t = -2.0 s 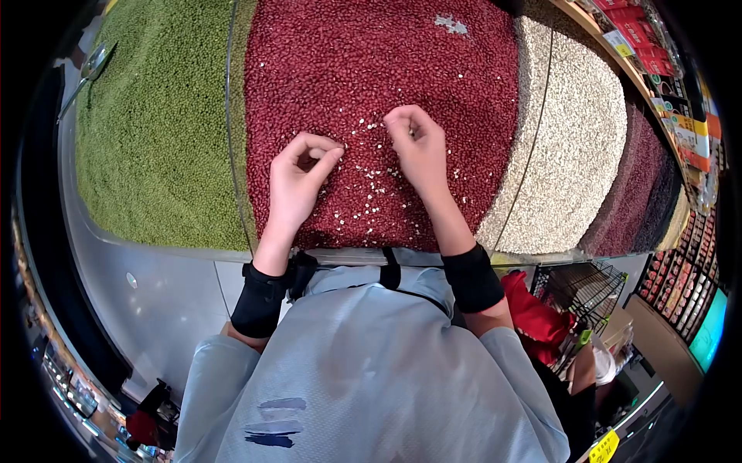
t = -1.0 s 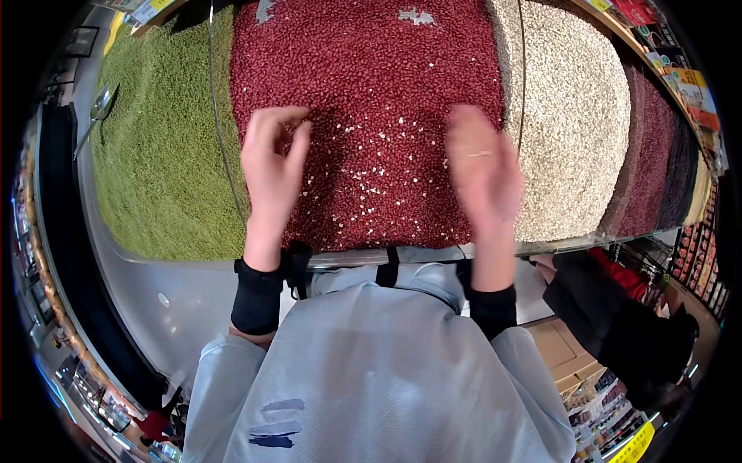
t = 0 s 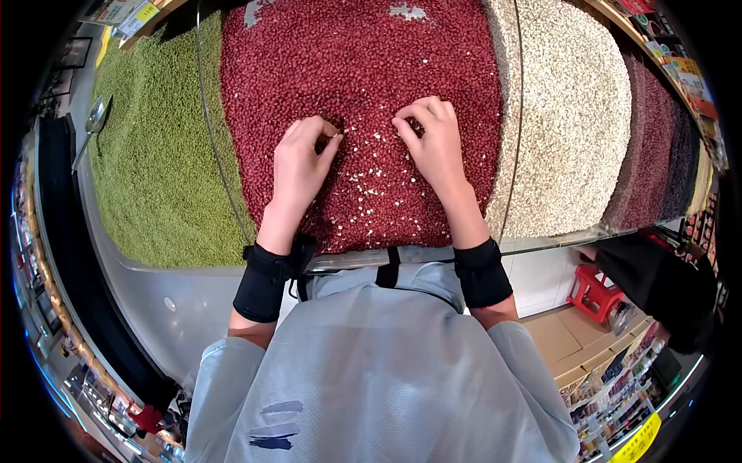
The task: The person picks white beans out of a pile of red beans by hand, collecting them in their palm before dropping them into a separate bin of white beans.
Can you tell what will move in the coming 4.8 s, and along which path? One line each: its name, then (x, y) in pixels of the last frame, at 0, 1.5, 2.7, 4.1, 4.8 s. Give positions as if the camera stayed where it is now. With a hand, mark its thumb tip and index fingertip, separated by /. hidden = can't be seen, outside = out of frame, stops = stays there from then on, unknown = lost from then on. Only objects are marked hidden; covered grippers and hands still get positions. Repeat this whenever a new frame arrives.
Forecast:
left hand: (336, 133)/(328, 132) (327, 142)/(326, 135) (337, 130)/(333, 124) (415, 231)/(426, 220) (390, 143)/(420, 124)
right hand: (398, 119)/(402, 112) (382, 136)/(385, 132) (397, 131)/(398, 133) (423, 203)/(410, 211) (464, 192)/(465, 186)

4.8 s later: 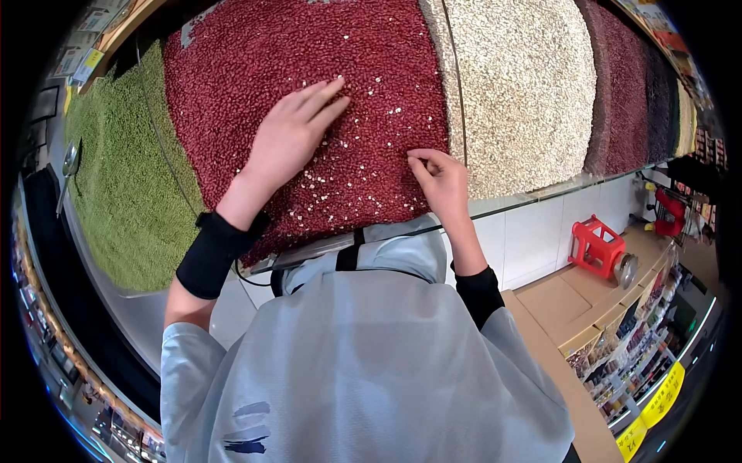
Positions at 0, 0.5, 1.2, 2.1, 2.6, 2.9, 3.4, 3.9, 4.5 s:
small bunch of white beans: hidden hidden hidden hidden hidden (342, 138) (323, 163) (306, 187) (313, 180)
left hand: (320, 123)/(345, 97) (299, 192)/(312, 173) unknown
right hand: (412, 158)/(413, 152) (397, 113)/(401, 101) (425, 97)/(418, 106) (354, 99)/(345, 109) (327, 118)/(327, 113) (341, 121)/(333, 126) (286, 179)/(290, 171) (295, 168)/(289, 179) (311, 146)/(284, 164)

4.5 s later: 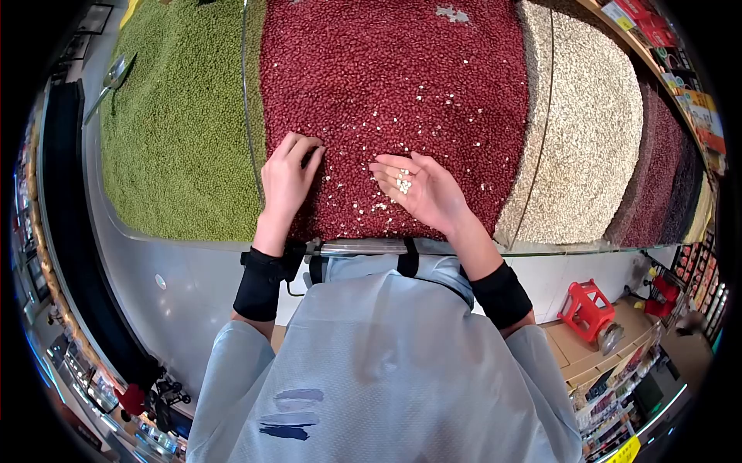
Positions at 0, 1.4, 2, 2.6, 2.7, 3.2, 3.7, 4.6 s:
left hand: (321, 146)/(316, 141) (307, 158)/(300, 149) (308, 157)/(303, 152) (311, 159)/(308, 154) (316, 162)/(312, 157) (395, 207)/(404, 193) (383, 188)/(382, 180) (407, 199)/(407, 189)
right hand: (413, 150)/(378, 156) (586, 160)/(591, 143) (390, 209)/(394, 202) (382, 207)/(388, 203) (386, 200)/(387, 198) (423, 167)/(383, 172) (422, 158)/(373, 163) (432, 161)/(379, 158)

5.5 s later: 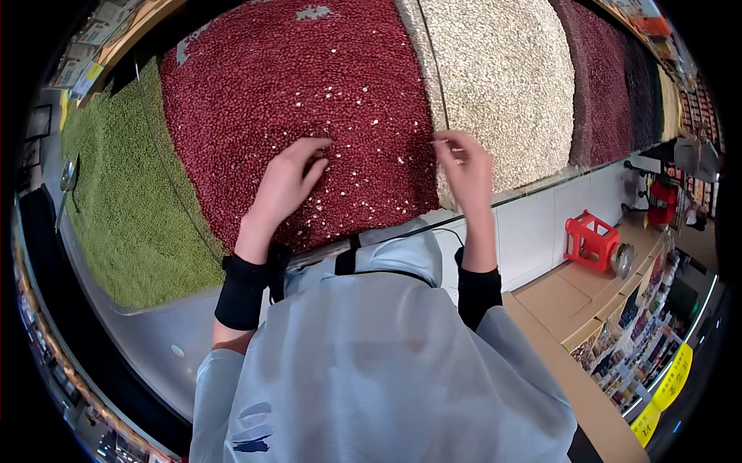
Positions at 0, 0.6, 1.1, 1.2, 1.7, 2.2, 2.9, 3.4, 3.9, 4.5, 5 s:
small bunch of white and red beans: hidden hidden (395, 173) (386, 174) (371, 174) (370, 170) (361, 166) (348, 165) (334, 165) hidden hidden
left hand: (319, 158)/(325, 139) (330, 170)/(339, 158) (356, 177)/(364, 164) (361, 175)/(366, 163) (357, 179)/(357, 169) (353, 172)/(351, 165) (347, 160)/(344, 153) (264, 139)/(254, 138) (313, 161)/(317, 142) (327, 131)/(324, 125) (311, 152)/(307, 150)
right hand: (437, 140)/(438, 128) (398, 160)/(400, 151) (404, 152)/(382, 155) (402, 150)/(368, 148) (398, 147)/(351, 146) (390, 143)/(345, 141) (382, 140)/(337, 139) (277, 132)/(249, 111) (350, 128)/(322, 136) (407, 120)/(410, 109) (369, 122)/(376, 117)

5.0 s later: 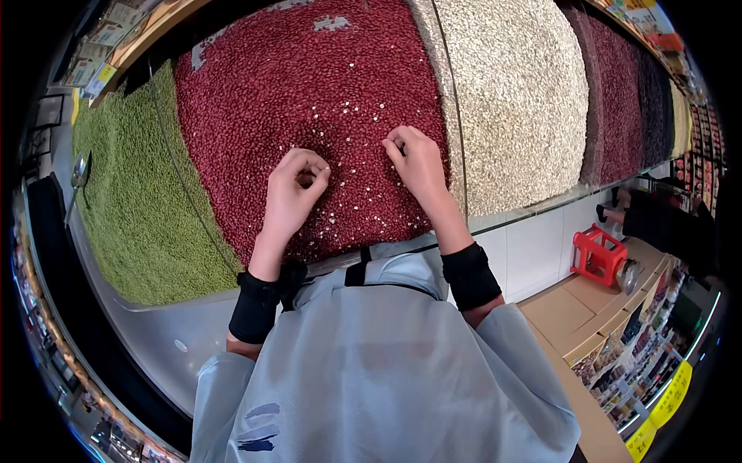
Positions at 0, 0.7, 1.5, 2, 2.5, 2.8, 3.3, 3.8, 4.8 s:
left hand: (327, 169)/(323, 166) (315, 159)/(316, 131) (311, 137)/(310, 123) (312, 128)/(307, 122) (328, 175)/(333, 158) (322, 212)/(321, 206) (333, 222)/(327, 218) (318, 218)/(312, 214) (340, 187)/(336, 182)
right hand: (385, 138)/(392, 134) (388, 119)/(392, 109) (405, 112)/(400, 116) (329, 143)/(335, 137) (346, 148)/(331, 164) (481, 136)/(466, 138) (385, 195)/(384, 186) (356, 208)/(359, 204) (398, 177)/(368, 180)

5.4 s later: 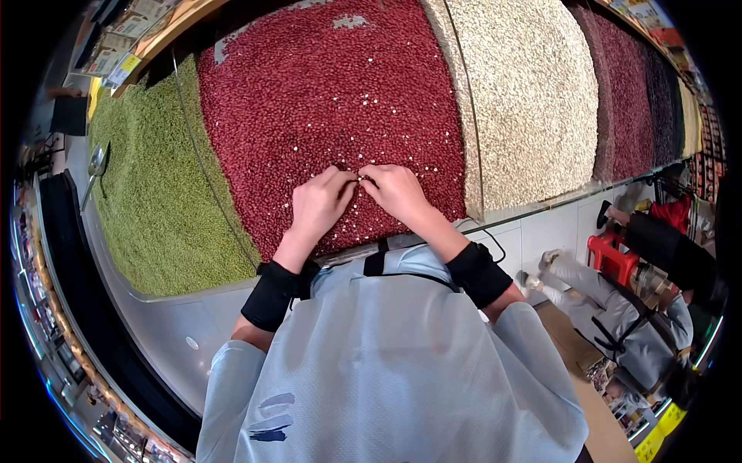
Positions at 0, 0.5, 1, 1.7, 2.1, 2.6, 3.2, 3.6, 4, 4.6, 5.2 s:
small bunch of white beans: hidden hidden (406, 170) (403, 180) (380, 199) (375, 195) (372, 190) (364, 185) (367, 174) (386, 179) (477, 144)
left hand: (350, 180)/(349, 173) (360, 180)/(356, 175) (352, 180)/(351, 178) (368, 186)/(361, 179) (367, 204)/(370, 195) (340, 181)/(340, 170) (356, 185)/(353, 179) (353, 170)/(348, 164) (325, 153)/(319, 149) (381, 197)/(368, 192) (315, 159)/(310, 156)
right hand: (363, 178)/(366, 172) (367, 175)/(373, 174) (401, 156)/(393, 161) (409, 153)/(381, 153) (388, 159)/(352, 172) (389, 154)/(348, 167) (388, 150)/(346, 159) (378, 145)/(339, 153) (381, 139)/(343, 141) (406, 147)/(370, 136) (483, 128)/(448, 99)

